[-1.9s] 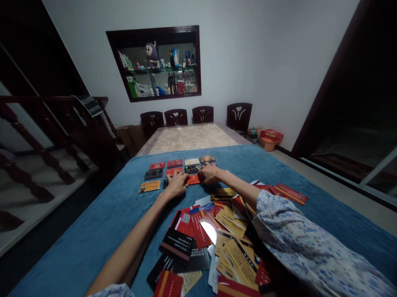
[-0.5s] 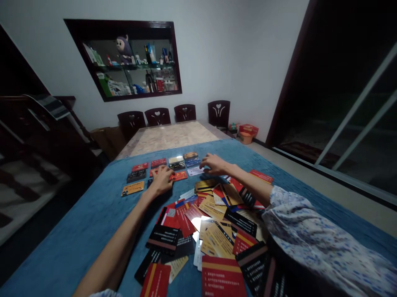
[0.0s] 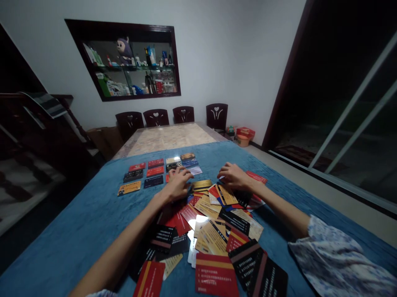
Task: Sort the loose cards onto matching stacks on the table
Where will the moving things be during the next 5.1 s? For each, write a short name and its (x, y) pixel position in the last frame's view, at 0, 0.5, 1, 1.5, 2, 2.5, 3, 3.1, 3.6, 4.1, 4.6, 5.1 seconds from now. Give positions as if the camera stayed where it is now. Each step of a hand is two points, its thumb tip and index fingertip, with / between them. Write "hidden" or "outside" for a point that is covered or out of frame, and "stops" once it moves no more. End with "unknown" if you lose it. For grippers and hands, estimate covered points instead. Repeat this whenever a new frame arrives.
gold card with patterned black stripe: (226, 195) (226, 195) (222, 197) (218, 199) (215, 196) (215, 194) (215, 195) (216, 194) (215, 188) stops
left hand: (188, 185)/(195, 180) (213, 201)/(229, 191) (211, 204)/(219, 200) (210, 202)/(214, 198) (210, 202)/(208, 200) (207, 201)/(207, 203) (208, 203)/(206, 205) (208, 202)/(206, 204) (203, 197)/(206, 200) (200, 192)/(210, 184) (201, 192)/(208, 185) (204, 194)/(208, 185)
right hand: (221, 179)/(217, 180) (228, 184)/(226, 186) (226, 188)/(225, 190) (219, 204)/(219, 197) (218, 205)/(221, 201) (219, 196)/(223, 200) (219, 198)/(224, 203) (219, 198)/(224, 203) (223, 191)/(219, 192) (222, 187)/(217, 185) (224, 191)/(215, 183) (221, 194)/(214, 181)

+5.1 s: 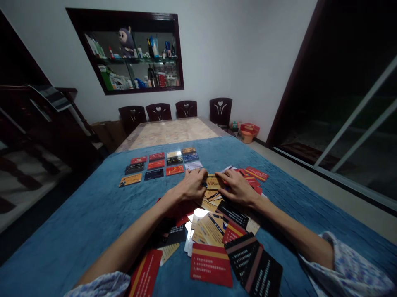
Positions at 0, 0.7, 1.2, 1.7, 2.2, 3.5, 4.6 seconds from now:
gold card with patterned black stripe: (213, 182) (212, 184) (205, 184) (179, 186) (150, 186) (127, 182) (127, 183)
left hand: (203, 188)/(207, 179) (203, 189)/(205, 181) (198, 189)/(200, 182) (172, 193)/(178, 183) (144, 195)/(152, 184) (125, 190)/(128, 186) (134, 197)/(140, 189)
right hand: (220, 188)/(214, 175) (218, 189)/(215, 178) (214, 189)/(211, 179) (190, 193)/(188, 182) (163, 193)/(165, 185) (140, 184)/(142, 182) (151, 184)/(150, 181)

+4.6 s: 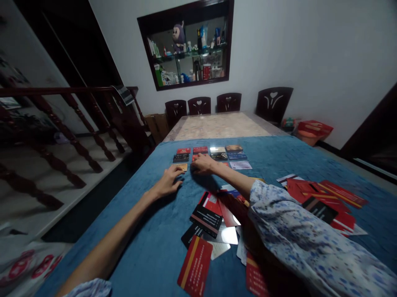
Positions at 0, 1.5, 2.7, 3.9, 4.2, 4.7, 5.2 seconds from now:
black card with brown stripe: (207, 219) (201, 201) (200, 194) (199, 185) stops
left hand: (181, 182)/(186, 175) (196, 208)/(199, 200) (192, 195)/(193, 200) (191, 190)/(195, 181) (191, 191)/(196, 180) (193, 194)/(197, 178) (193, 194)/(196, 181)
right hand: (196, 173)/(194, 169) (211, 208)/(206, 196) (209, 192)/(210, 195) (210, 187)/(204, 179) (211, 189)/(203, 179) (208, 192)/(203, 179) (208, 194)/(206, 181)

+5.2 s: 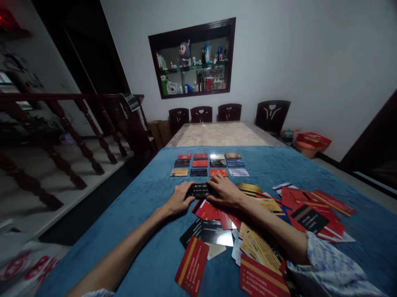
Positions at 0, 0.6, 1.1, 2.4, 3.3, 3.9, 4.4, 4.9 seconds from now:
black card with brown stripe: (200, 190) (195, 184) (189, 171) (182, 162) stops
left hand: (193, 198)/(196, 185) (187, 191)/(193, 181) (182, 177)/(187, 169) (176, 166)/(181, 162) (176, 166)/(180, 160) (183, 176)/(187, 172) (195, 193)/(200, 192) (208, 215)/(207, 205)
right hand: (207, 198)/(206, 186) (202, 192)/(203, 182) (195, 177)/(196, 170) (187, 168)/(188, 163) (189, 167)/(188, 162) (197, 171)/(198, 173) (208, 191)/(206, 192) (206, 198)/(202, 197)

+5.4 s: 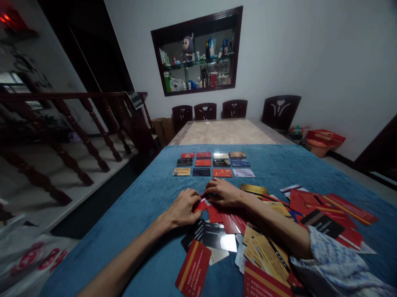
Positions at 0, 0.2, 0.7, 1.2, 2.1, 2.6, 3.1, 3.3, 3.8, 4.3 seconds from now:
red card with black stripe and gold lettering: (203, 205) (202, 203) (199, 194) (198, 191) (200, 187) (196, 188) stops
left hand: (199, 210)/(202, 207) (198, 207)/(199, 210) (193, 196)/(194, 203) (189, 191)/(192, 195) (191, 193)/(196, 193) (194, 192)/(195, 191) (188, 194)/(188, 196) (188, 194)/(190, 192) (188, 196)/(193, 186) (192, 196)/(195, 181)
right hand: (208, 201)/(203, 197) (207, 208)/(203, 198) (204, 194)/(203, 198) (206, 189)/(206, 196) (206, 181)/(203, 181) (200, 188)/(195, 185) (205, 187)/(200, 185) (206, 188)/(201, 187) (207, 192)/(198, 184) (205, 193)/(200, 179)

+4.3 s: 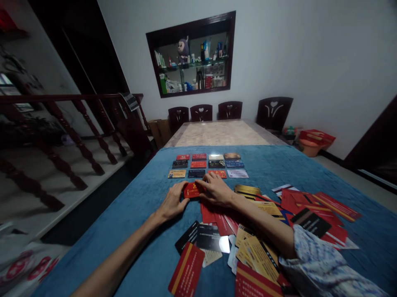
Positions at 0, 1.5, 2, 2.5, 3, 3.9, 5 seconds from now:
red card with black stripe and gold lettering: (192, 191) (216, 172) (216, 172) (216, 173) (216, 173) hidden (216, 173)
left hand: (187, 199)/(190, 183) (210, 179)/(211, 174) (208, 179)/(209, 176) (208, 179)/(209, 176) (208, 178)/(211, 175) (225, 186)/(233, 183) (231, 192)/(235, 193)
right hand: (200, 195)/(195, 181) (226, 178)/(224, 173) (226, 178)/(225, 175) (226, 178)/(224, 175) (226, 177)/(225, 175) (247, 182)/(241, 180) (247, 195)/(241, 189)

